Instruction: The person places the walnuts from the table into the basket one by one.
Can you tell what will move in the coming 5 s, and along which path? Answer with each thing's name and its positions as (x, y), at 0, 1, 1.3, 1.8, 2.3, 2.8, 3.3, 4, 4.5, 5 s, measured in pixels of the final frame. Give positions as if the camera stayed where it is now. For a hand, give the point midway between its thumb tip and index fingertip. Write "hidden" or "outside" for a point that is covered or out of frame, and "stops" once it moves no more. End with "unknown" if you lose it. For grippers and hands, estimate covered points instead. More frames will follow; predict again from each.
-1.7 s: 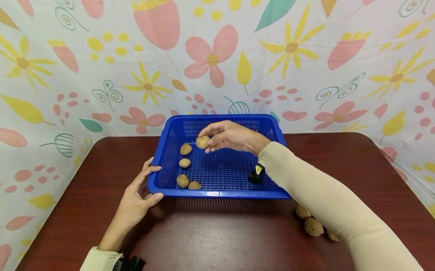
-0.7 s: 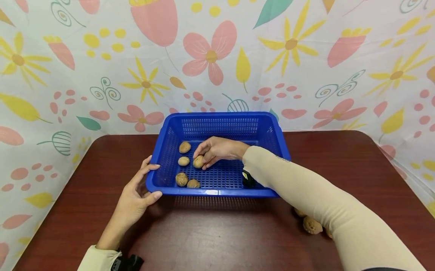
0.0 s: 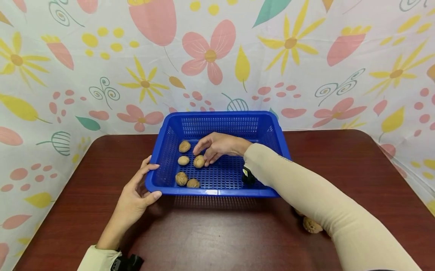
walnut: hidden (321, 212) (321, 212) (321, 212) (321, 212) (321, 212) (320, 209) (319, 161) (270, 130) (218, 125)
right hand: (206, 155) (297, 147) (328, 174) (330, 199) (329, 201) (328, 205) (329, 206) (328, 157) (276, 127) (226, 121)

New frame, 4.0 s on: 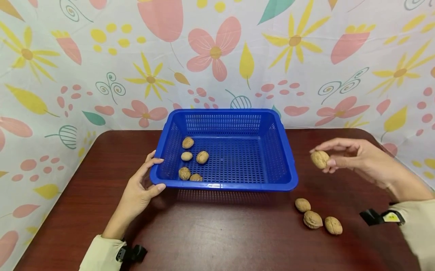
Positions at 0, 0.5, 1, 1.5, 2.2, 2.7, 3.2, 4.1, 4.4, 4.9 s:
walnut: (320, 160) (272, 127) (221, 122) (212, 134) (205, 141) stops
right hand: (330, 155) (279, 125) (229, 118) (218, 129) (210, 138) (211, 136) (234, 122) (328, 180) (340, 203) (335, 217)

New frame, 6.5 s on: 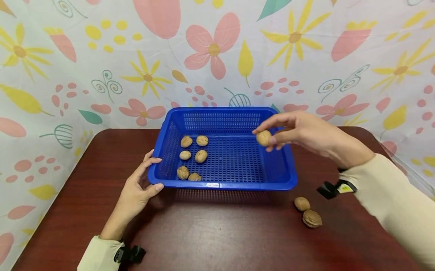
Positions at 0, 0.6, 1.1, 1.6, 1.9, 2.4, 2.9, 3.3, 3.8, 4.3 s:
walnut: (264, 138) (216, 134) (211, 150) (216, 170) (217, 173) stops
right hand: (267, 137) (221, 132) (215, 149) (221, 169) (222, 171) (222, 163) (246, 142) (294, 152) (331, 190) (327, 213)

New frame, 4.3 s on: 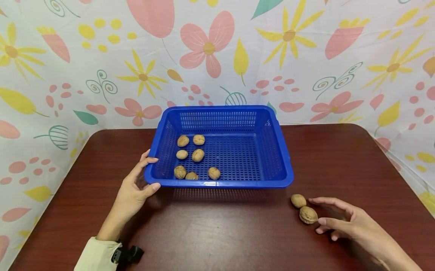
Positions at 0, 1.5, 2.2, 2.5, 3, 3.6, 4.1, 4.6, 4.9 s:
large ridged walnut: (309, 215) (320, 207) (318, 170) (304, 150) (253, 118) (214, 116) (210, 132) (214, 149) (215, 153)
right hand: (323, 209) (326, 202) (326, 167) (311, 146) (257, 114) (220, 111) (215, 128) (218, 145) (219, 149)

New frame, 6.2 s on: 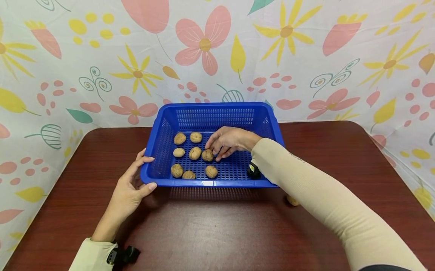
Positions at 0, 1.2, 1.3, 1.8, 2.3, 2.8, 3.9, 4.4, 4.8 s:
right hand: (216, 150) (213, 155) (214, 154) (211, 158) (215, 153) (219, 146) (308, 171) (301, 193) (301, 196)

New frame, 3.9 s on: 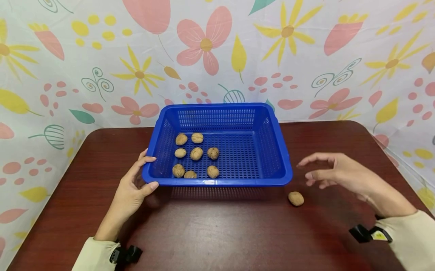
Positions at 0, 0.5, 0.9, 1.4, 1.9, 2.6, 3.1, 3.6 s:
small smooth walnut: (296, 199) (296, 199) (295, 197) (302, 182) (294, 143) (224, 116) (212, 127) (214, 137)
right hand: (309, 171) (302, 193) (302, 196) (308, 180) (300, 141) (229, 113) (218, 123) (219, 134)

